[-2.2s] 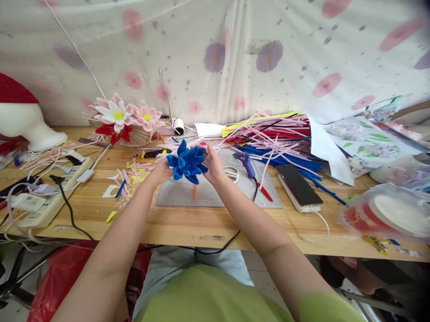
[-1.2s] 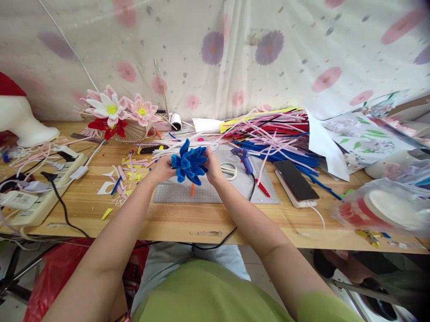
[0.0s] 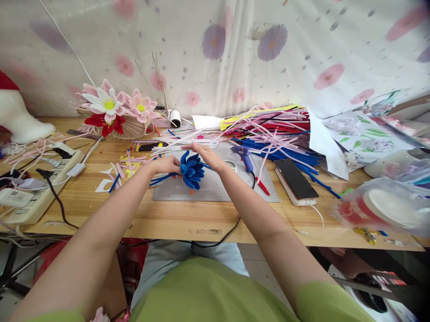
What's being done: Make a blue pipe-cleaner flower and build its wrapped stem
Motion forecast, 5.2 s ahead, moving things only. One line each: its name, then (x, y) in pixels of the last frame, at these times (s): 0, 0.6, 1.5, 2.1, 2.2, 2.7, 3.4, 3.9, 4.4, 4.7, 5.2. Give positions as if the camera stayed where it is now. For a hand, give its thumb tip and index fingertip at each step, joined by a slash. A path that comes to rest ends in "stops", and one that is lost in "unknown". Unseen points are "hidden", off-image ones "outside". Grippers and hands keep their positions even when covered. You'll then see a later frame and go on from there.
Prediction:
blue pipe-cleaner flower: (191, 169) (189, 159) (192, 154) (198, 152) (199, 151) (194, 153) (198, 157) (182, 146) (184, 151) stops
left hand: (185, 174)/(183, 175) (187, 164)/(186, 165) (192, 161)/(192, 162) (194, 159)/(190, 162) (195, 159)/(190, 159) (191, 161)/(186, 162) (194, 163)/(191, 165) (184, 152)/(186, 152) (186, 156)/(189, 158) stops
right hand: (192, 144)/(187, 149) (205, 139)/(196, 143) unknown

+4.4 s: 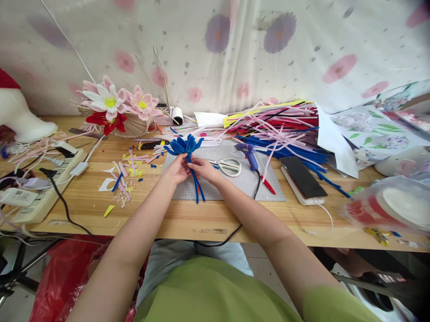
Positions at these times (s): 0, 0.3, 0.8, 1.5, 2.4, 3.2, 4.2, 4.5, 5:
blue pipe-cleaner flower: (186, 149) (187, 150) (185, 149) (182, 146) (182, 142) (187, 144) (175, 146) (169, 143) (166, 147)
left hand: (188, 154)/(192, 156) (185, 155)/(193, 157) (186, 154)/(192, 155) (183, 152)/(190, 152) (184, 145)/(191, 147) (189, 146)/(194, 151) (185, 154)/(186, 155) (177, 151)/(177, 152) (174, 154)/(176, 158)
right hand: (186, 164)/(188, 167) (186, 165)/(189, 167) (184, 166)/(187, 168) (185, 163)/(186, 166) (185, 157)/(188, 161) (188, 159)/(188, 163) (188, 169)/(190, 175) (211, 160)/(212, 162) (207, 163)/(207, 163)

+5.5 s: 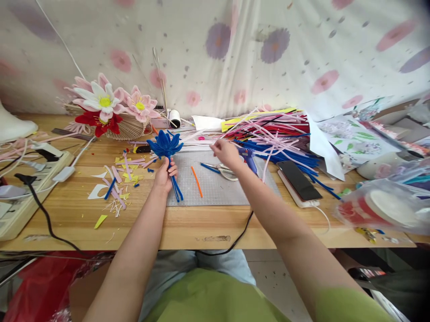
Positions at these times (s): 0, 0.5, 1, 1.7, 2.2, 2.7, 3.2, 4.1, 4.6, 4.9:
blue pipe-cleaner flower: (165, 148) (173, 149) (176, 148) (178, 149) (171, 147) (173, 149) (177, 150) (186, 152) stops
blue-purple hot glue gun: (249, 159) (249, 159) (249, 159) (249, 159) (249, 159) (249, 159) (248, 153) (212, 165) stops
long blue pipe cleaner: hidden hidden (254, 134) (225, 147) (217, 144) (186, 134) stops
left hand: (167, 157)/(171, 159) (176, 160)/(180, 158) (180, 162)/(183, 158) (179, 161)/(182, 163) (181, 164)/(178, 161) (180, 162)/(178, 160) (179, 164)/(183, 160) (187, 171)/(186, 168) stops
right hand: (212, 145)/(214, 149) (244, 147)/(243, 149) (244, 127)/(241, 126) (190, 161)/(185, 163) (183, 156)/(178, 156) (235, 175)/(241, 183) (243, 161)/(245, 160) (206, 170)/(209, 173) (204, 170)/(206, 172) (203, 171)/(204, 170)

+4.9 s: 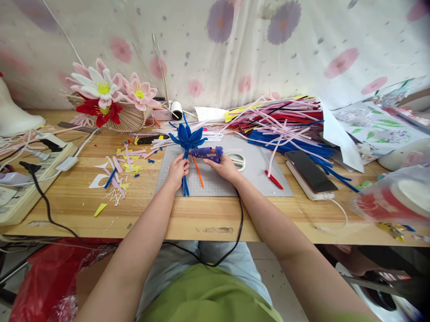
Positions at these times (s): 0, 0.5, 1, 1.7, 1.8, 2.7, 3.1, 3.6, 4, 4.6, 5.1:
blue pipe-cleaner flower: (187, 140) (188, 140) (186, 140) (172, 136) (171, 136) (168, 137) (168, 136) (169, 137) (168, 138) (181, 139) (187, 141)
blue-purple hot glue gun: (211, 154) (211, 154) (224, 147) (246, 151) (246, 151) (224, 155) (251, 140) (249, 144) stops
long blue pipe cleaner: (185, 121) (185, 121) (185, 121) (185, 121) (185, 121) (185, 121) (185, 121) (185, 121) (188, 138) (227, 135) (227, 136)
left hand: (188, 161)/(189, 157) (188, 160)/(189, 157) (187, 160)/(188, 155) (177, 156)/(178, 150) (177, 156)/(177, 150) (174, 156)/(173, 151) (174, 156)/(175, 150) (170, 153)/(174, 149) (165, 149)/(174, 149) (180, 151)/(187, 152) (185, 152)/(191, 156)
right hand: (204, 160)/(205, 160) (204, 160)/(205, 159) (215, 153)/(218, 158) (251, 139)/(260, 129) (252, 131)/(258, 122) (225, 165)/(229, 157) (249, 149)/(245, 147) (253, 158)/(260, 157) (189, 149)/(194, 148) (212, 139)/(213, 144) (206, 141)/(207, 145)

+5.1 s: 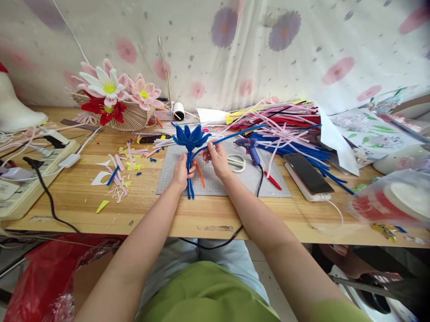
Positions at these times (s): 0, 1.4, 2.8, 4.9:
blue pipe-cleaner flower: (190, 140) (194, 142) (196, 141) (195, 133)
long blue pipe cleaner: (230, 137) (241, 130) (242, 152) (136, 139)
left hand: (188, 151)/(193, 156) (193, 152)/(197, 158) (196, 153)/(198, 157) (196, 150)/(195, 155)
right hand: (209, 141)/(209, 145) (208, 140)/(209, 143) (196, 152)/(200, 150) (177, 144)/(178, 148)

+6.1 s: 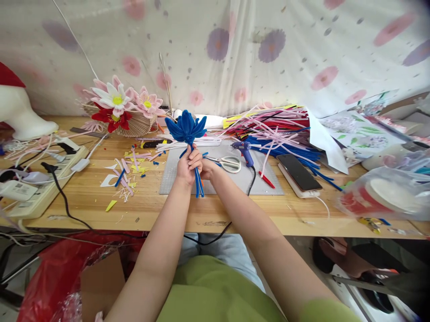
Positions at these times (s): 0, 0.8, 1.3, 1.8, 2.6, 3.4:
blue pipe-cleaner flower: (186, 131) (185, 136) (183, 141) (185, 136) (193, 140) (191, 140)
long blue pipe cleaner: (212, 161) (134, 139) (215, 121) (200, 148) (171, 158) (172, 158)
left hand: (191, 144)/(195, 146) (191, 154)/(191, 160) (186, 154)/(189, 156) (192, 154)/(190, 159) (196, 154)/(198, 161) (194, 154)/(196, 162)
right hand: (186, 161)/(187, 164) (179, 147)/(176, 147) (195, 150)/(197, 152) (189, 159)/(185, 159) (196, 151)/(195, 152) (193, 156)/(192, 151)

